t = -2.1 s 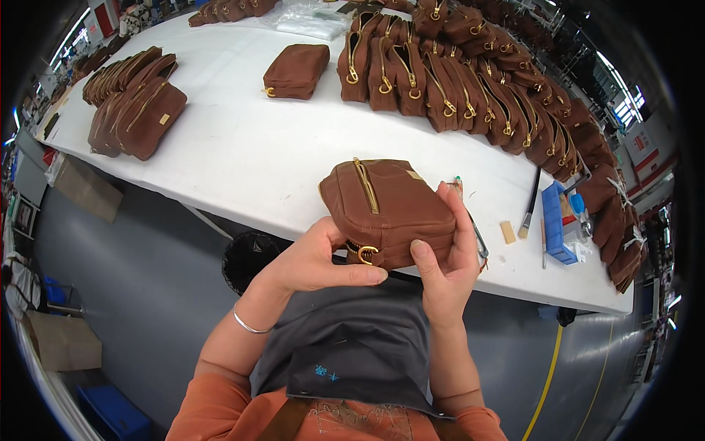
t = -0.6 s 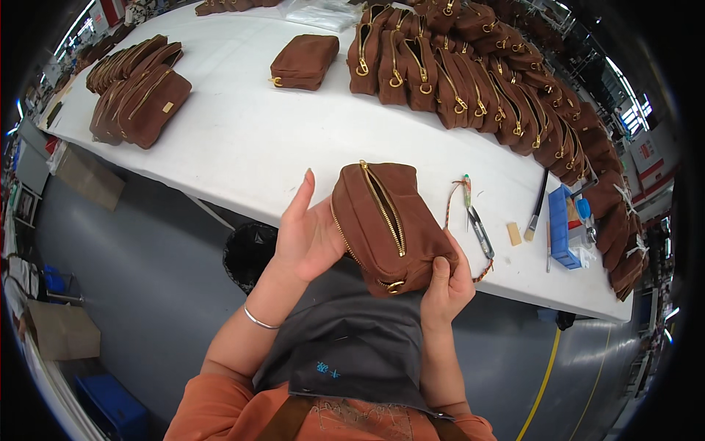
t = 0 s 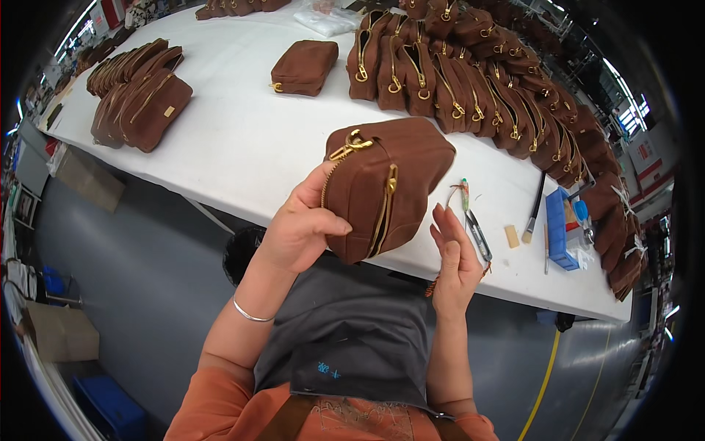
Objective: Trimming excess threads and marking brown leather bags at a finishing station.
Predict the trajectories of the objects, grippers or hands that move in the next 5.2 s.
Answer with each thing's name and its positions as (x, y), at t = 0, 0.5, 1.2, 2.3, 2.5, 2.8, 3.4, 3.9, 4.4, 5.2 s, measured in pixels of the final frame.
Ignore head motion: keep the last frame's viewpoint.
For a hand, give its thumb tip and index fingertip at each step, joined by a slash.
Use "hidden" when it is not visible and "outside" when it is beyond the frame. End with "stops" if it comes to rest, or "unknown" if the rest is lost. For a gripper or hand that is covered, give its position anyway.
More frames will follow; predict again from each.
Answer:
brown leather zip pouch: (386, 185) (393, 206) (376, 215) (358, 196) (366, 199) (367, 194) (350, 200) (376, 266) (386, 256) (396, 262)
green-tipped awl with braided cord: (465, 194) (465, 194) (465, 194) (465, 194) (465, 194) (465, 194) (465, 194) (470, 198) (480, 186) (534, 227)
left hand: (346, 222)/(358, 158) (365, 265)/(395, 256) (340, 266)/(358, 207) (286, 183)/(309, 167) (296, 174)/(325, 162) (332, 193)/(339, 175) (296, 175)/(316, 167) (358, 270)/(365, 237) (383, 260)/(389, 236) (388, 257)/(394, 237)
right hand: (453, 240)/(450, 210) (468, 210)/(457, 188) (441, 237)/(444, 210) (420, 221)/(434, 190) (434, 212)/(433, 197) (437, 215)/(428, 203) (395, 246)/(418, 216) (470, 220)/(477, 207) (479, 210)/(484, 195) (501, 214)/(504, 211)

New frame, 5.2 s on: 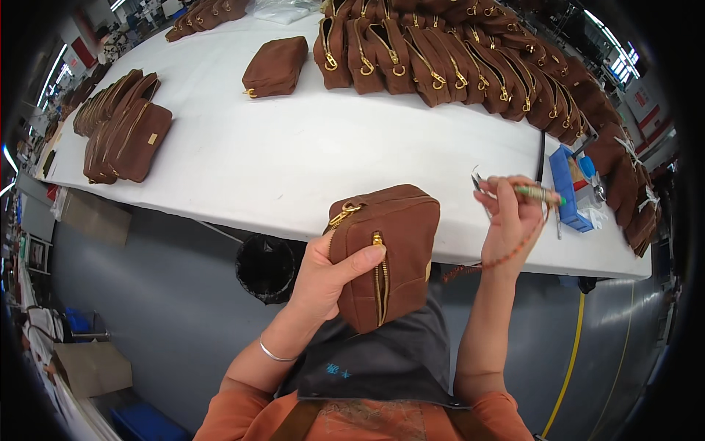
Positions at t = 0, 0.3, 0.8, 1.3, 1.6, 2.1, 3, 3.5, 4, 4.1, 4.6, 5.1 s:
brown leather zip pouch: (386, 254) (394, 252) (393, 256) (388, 248) (377, 249) (348, 199) (377, 255) (395, 280) (389, 310) (388, 312) (387, 324) (387, 325)
green-tipped awl with braided cord: (533, 193) (482, 271) (480, 271) (430, 314) (440, 327) (426, 250) (453, 217) (464, 217) (540, 250) (538, 257) (486, 282) (481, 282)
left hand: (376, 250)/(380, 226) (392, 259)/(396, 237) (393, 264)/(397, 242) (393, 253)/(396, 239) (365, 229)/(369, 213) (318, 213)/(328, 195) (374, 209)/(388, 183) (400, 227)/(398, 222) (401, 236)/(394, 258) (404, 238)/(395, 260) (406, 244)/(398, 268) (407, 247)/(398, 273)
right hand: (497, 183)/(499, 179) (439, 252)/(457, 248) (435, 256)/(451, 250) (404, 259)/(416, 262) (407, 277)/(425, 281) (399, 254)/(386, 253) (409, 231)/(402, 223) (421, 231)/(417, 229) (519, 219)/(489, 219) (515, 231)/(484, 234) (428, 273)/(443, 268) (422, 278)/(435, 272)

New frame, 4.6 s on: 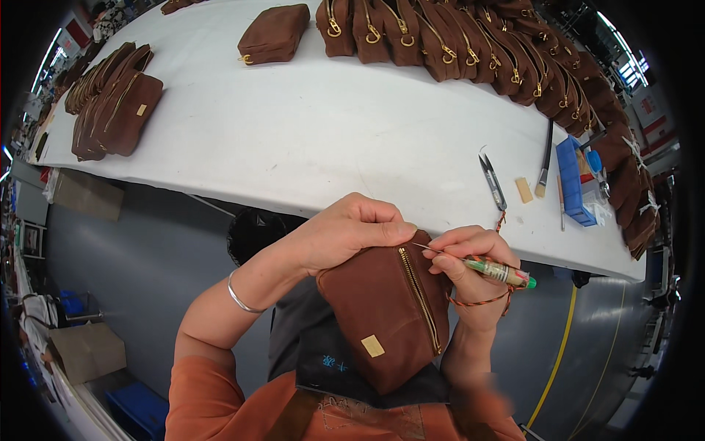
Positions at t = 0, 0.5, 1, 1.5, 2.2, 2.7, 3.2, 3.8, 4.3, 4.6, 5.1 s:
brown leather zip pouch: (386, 309) (385, 311) (376, 315) (376, 297) (377, 278) (327, 132) (138, 107) (147, 91) (143, 109) stops
brown leather zip pouch: (273, 34) (273, 34) (273, 34) (273, 34) (273, 34) (273, 34) (273, 34) (273, 34) (268, 37) (304, 93) (464, 144)
green-tipped awl with braided cord: (498, 271) (493, 271) (459, 318) (437, 290) (508, 230) (466, 157) (467, 155) (467, 156) (460, 149) (468, 136) hidden
left hand: (412, 223)/(402, 249) (413, 227)/(401, 255) (410, 223)/(405, 251) (388, 204)/(391, 226) (371, 186)/(380, 213) (276, 128)/(273, 136) (120, 128)/(113, 131) (151, 90)/(127, 86) (254, 51)/(245, 69) (313, 90)/(306, 121) (439, 214)/(463, 174)
right hand: (435, 257)/(451, 252) (428, 262)/(443, 256) (413, 266)/(419, 262) (396, 244)/(402, 240) (461, 215)/(470, 213) (471, 175)/(477, 164) (475, 175)/(479, 166) (477, 179)/(481, 168) (470, 172)/(477, 158) (468, 168)/(481, 150) (486, 190)/(530, 144)

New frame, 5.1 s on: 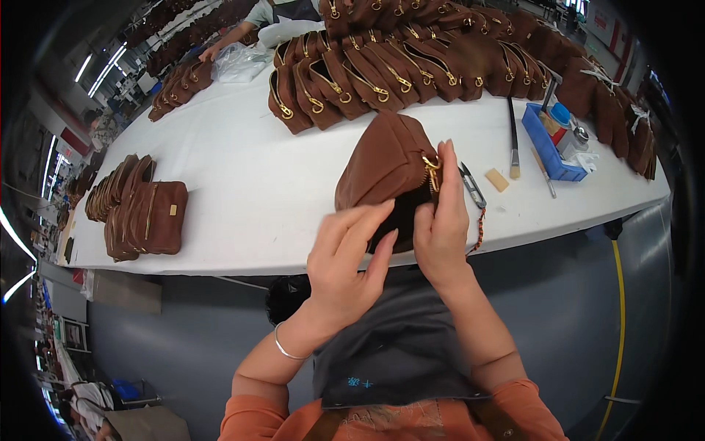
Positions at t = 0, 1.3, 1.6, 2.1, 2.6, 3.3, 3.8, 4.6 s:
brown leather zip pouch: (388, 176) (375, 214) (375, 213) (348, 215) (342, 217) (361, 215) (358, 211) (373, 215)
small pale wax piece: hidden hidden hidden (382, 265) (339, 264) (325, 266) (339, 240) (360, 201)
left hand: (389, 238)/(388, 201) (346, 251)/(328, 198) (345, 256)/(328, 202) (301, 215)/(291, 213) (299, 234)/(283, 213) (323, 216)/(317, 210) (313, 209)/(310, 209) (349, 226)/(342, 222)
right hand: (432, 202)/(448, 146) (357, 240)/(354, 229) (355, 235)/(358, 233) (380, 262)/(379, 257) (345, 273)/(345, 264) (333, 272)/(331, 262) (322, 269)/(321, 259) (365, 205)/(361, 203)

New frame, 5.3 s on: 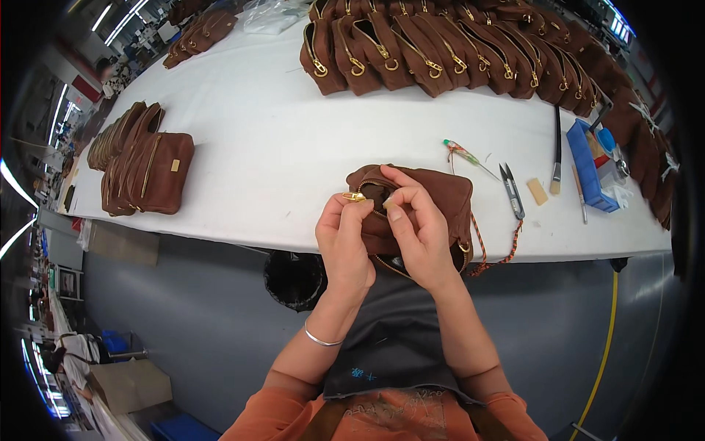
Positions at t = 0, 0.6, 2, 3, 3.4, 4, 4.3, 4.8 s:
brown leather zip pouch: (412, 213) (416, 220) (435, 213) (430, 216) stops
small pale wax piece: (388, 204) (398, 195) (420, 240) (428, 233) hidden hidden hidden hidden
left hand: (364, 200)/(363, 203) (385, 219)/(380, 212) (403, 245)/(410, 237) (392, 227)/(387, 215) (385, 212)/(378, 197) (378, 216)/(373, 198) (369, 248)/(365, 205) (378, 234)/(368, 197)
right hand: (391, 209)/(391, 204) (403, 197)/(396, 194) (428, 249)/(424, 241) (439, 238)/(439, 236) (556, 224)/(558, 222) (539, 244)/(540, 236) (541, 247)/(538, 229) (539, 236)/(542, 210)

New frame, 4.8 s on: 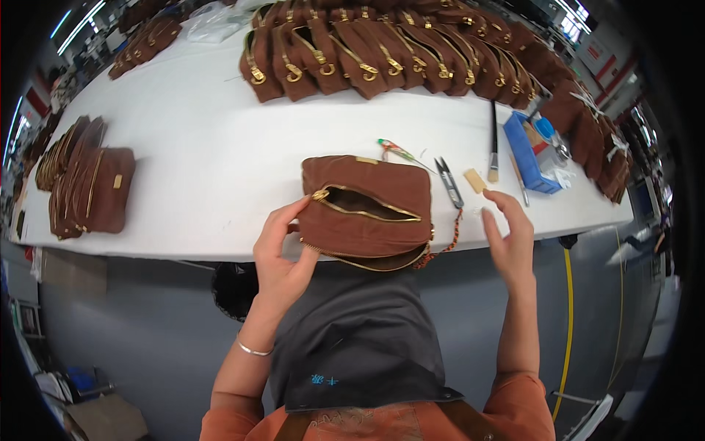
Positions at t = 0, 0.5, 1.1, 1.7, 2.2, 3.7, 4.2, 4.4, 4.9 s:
brown leather zip pouch: (366, 209) (356, 210) (346, 201) (341, 198) (341, 201) (278, 183) (280, 184) (278, 184) (290, 182)
left hand: (320, 235)/(308, 199) (302, 202)/(290, 190) (296, 214)/(283, 187) (287, 210)/(266, 182) (337, 268)/(339, 252) (279, 212)/(285, 199) (226, 229)/(225, 220) (224, 214)/(220, 199) (233, 211)/(249, 219)
right hand: (482, 223)/(483, 198) (381, 237)/(372, 215) (415, 221)/(414, 193) (400, 201)/(415, 186) (403, 192)/(413, 174) (333, 238)/(337, 240) (338, 239)/(344, 239) (322, 248)/(328, 248) (300, 243)/(303, 242)

